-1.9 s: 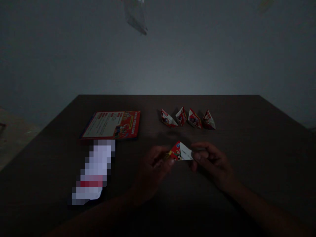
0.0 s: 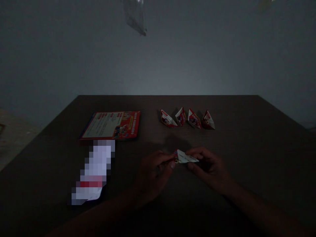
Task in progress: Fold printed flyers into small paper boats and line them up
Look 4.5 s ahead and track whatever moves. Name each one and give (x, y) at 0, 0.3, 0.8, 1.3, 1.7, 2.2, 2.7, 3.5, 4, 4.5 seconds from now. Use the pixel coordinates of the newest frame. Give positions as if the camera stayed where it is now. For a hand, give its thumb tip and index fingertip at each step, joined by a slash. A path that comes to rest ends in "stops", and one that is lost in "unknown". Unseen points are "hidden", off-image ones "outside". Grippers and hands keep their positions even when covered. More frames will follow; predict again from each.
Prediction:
red and white folded paper boat: (180, 157) (180, 157) (180, 159) (181, 160) (180, 162) (180, 164) (180, 166) (181, 168) (182, 165) (180, 165)
left hand: (173, 163)/(177, 157) (172, 163)/(177, 157) (172, 162)/(176, 156) (172, 161)/(176, 156) (171, 160)/(175, 158) (172, 162)/(174, 154) (173, 164)/(175, 153) (173, 169)/(181, 157) (178, 167)/(178, 159) (174, 163)/(171, 173)
right hand: (188, 164)/(186, 158) (188, 165)/(185, 158) (187, 166)/(184, 159) (188, 169)/(183, 159) (188, 171)/(182, 159) (190, 174)/(180, 159) (190, 177)/(178, 159) (180, 192)/(177, 160) (185, 182)/(178, 158) (190, 169)/(183, 169)

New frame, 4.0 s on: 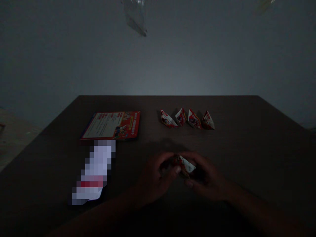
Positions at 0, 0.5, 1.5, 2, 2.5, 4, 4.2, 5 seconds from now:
red and white folded paper boat: (182, 165) (180, 166) (181, 168) (179, 168) (179, 168) (179, 169) (179, 169) (178, 173)
left hand: (178, 168)/(178, 160) (174, 164)/(170, 174) (177, 166)/(176, 178) (185, 187)/(176, 150) (186, 188)/(179, 154) (176, 166)/(179, 165) (177, 168)/(179, 162) (178, 167)/(177, 178)
right hand: (185, 183)/(178, 159) (189, 169)/(183, 170) (188, 164)/(188, 173) (187, 163)/(189, 173) (186, 163)/(188, 174) (183, 171)/(186, 178) (184, 173)/(187, 181) (186, 176)/(194, 186)

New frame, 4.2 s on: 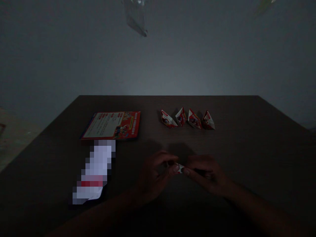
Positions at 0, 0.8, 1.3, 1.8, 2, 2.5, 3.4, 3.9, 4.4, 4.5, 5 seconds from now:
red and white folded paper boat: (180, 169) (179, 173) (179, 175) (180, 173) (181, 173) (183, 171) (180, 170) (181, 174) (181, 178) stops
left hand: (178, 167)/(179, 162) (179, 167)/(177, 177) (179, 170)/(173, 182) (179, 167)/(173, 182) (180, 170)/(174, 184) (180, 170)/(173, 184) (182, 173)/(178, 186) (181, 169)/(179, 184) (181, 172)/(177, 189) (183, 174)/(178, 190) (182, 171)/(176, 187)
right hand: (185, 172)/(187, 180) (186, 175)/(194, 186) (186, 175)/(192, 183) (186, 171)/(193, 183) (186, 171)/(192, 183) (186, 169)/(193, 183) (187, 171)/(194, 186) (186, 175)/(189, 190) (186, 186)/(183, 194) (185, 185)/(183, 193) (183, 184)/(181, 192)

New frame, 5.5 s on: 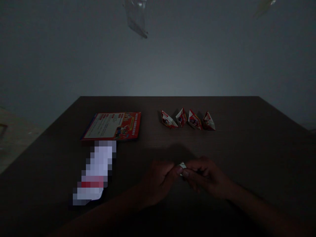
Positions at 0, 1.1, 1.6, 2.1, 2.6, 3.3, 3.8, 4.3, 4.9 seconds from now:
red and white folded paper boat: (182, 170) (178, 165) (181, 169) (182, 172) (180, 175) (182, 168) (183, 164) (184, 162) (188, 162)
left hand: (180, 170)/(173, 183) (175, 163)/(176, 168) (177, 167)/(181, 171) (181, 170)/(180, 170) (179, 166)/(179, 172) (171, 160)/(173, 162) (168, 157)/(170, 160) (169, 157)/(171, 160) (172, 163)/(180, 164)
right hand: (183, 173)/(185, 183) (185, 166)/(180, 166) (186, 168)/(184, 176) (184, 174)/(182, 179) (182, 172)/(180, 179) (188, 159)/(182, 161) (193, 156)/(187, 154) (195, 153)/(191, 153) (199, 150)/(193, 151)

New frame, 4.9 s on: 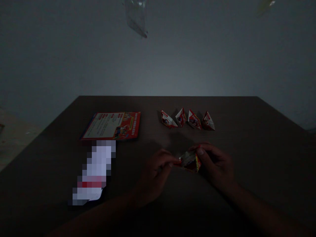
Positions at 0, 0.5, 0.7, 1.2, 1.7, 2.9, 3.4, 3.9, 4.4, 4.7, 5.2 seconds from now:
red and white folded paper boat: (188, 161) (191, 161) (191, 161) (193, 161) (188, 167) (183, 173) (180, 162) (181, 166) (183, 171) stops
left hand: (172, 163)/(180, 164) (179, 173)/(183, 169) (180, 174)/(183, 173) (182, 179)/(186, 179) (182, 172)/(177, 175) (191, 184)/(182, 160) (180, 165)/(176, 154) (182, 166)/(183, 168) (185, 170)/(187, 173) (184, 171)/(186, 175) (184, 170)/(183, 175)
right hand: (198, 150)/(193, 151) (201, 149)/(195, 150) (202, 148)/(197, 149) (205, 146)/(201, 146) (194, 154)/(190, 155) (189, 161)/(185, 161) (186, 161)/(185, 164) (186, 161)/(186, 164) (184, 166)/(186, 174) (185, 165)/(188, 175) (188, 163)/(191, 175)

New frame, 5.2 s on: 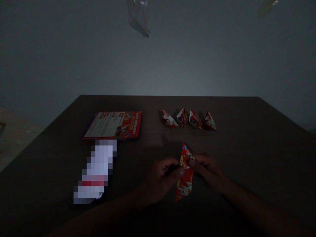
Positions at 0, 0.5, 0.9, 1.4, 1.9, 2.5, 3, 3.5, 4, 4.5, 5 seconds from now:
red and white folded paper boat: (186, 172) (182, 168) (182, 169) (182, 168) (182, 168) (181, 164) (181, 160) (182, 160) (181, 163) (181, 166) (181, 170)
left hand: (186, 170)/(185, 175) (181, 165)/(178, 172) (181, 166)/(178, 172) (180, 165)/(178, 172) (180, 165)/(178, 171) (178, 161)/(176, 169) (180, 164)/(180, 166) (184, 170)/(183, 173) (181, 168)/(178, 176) stops
right hand: (190, 163)/(192, 175) (189, 164)/(191, 174) (188, 164)/(189, 175) (186, 169)/(187, 179) (184, 172)/(191, 182) (183, 177)/(191, 185) (184, 175)/(187, 186) (184, 177)/(185, 186) (185, 177)/(184, 185) (186, 172)/(188, 183) (187, 170)/(192, 183)

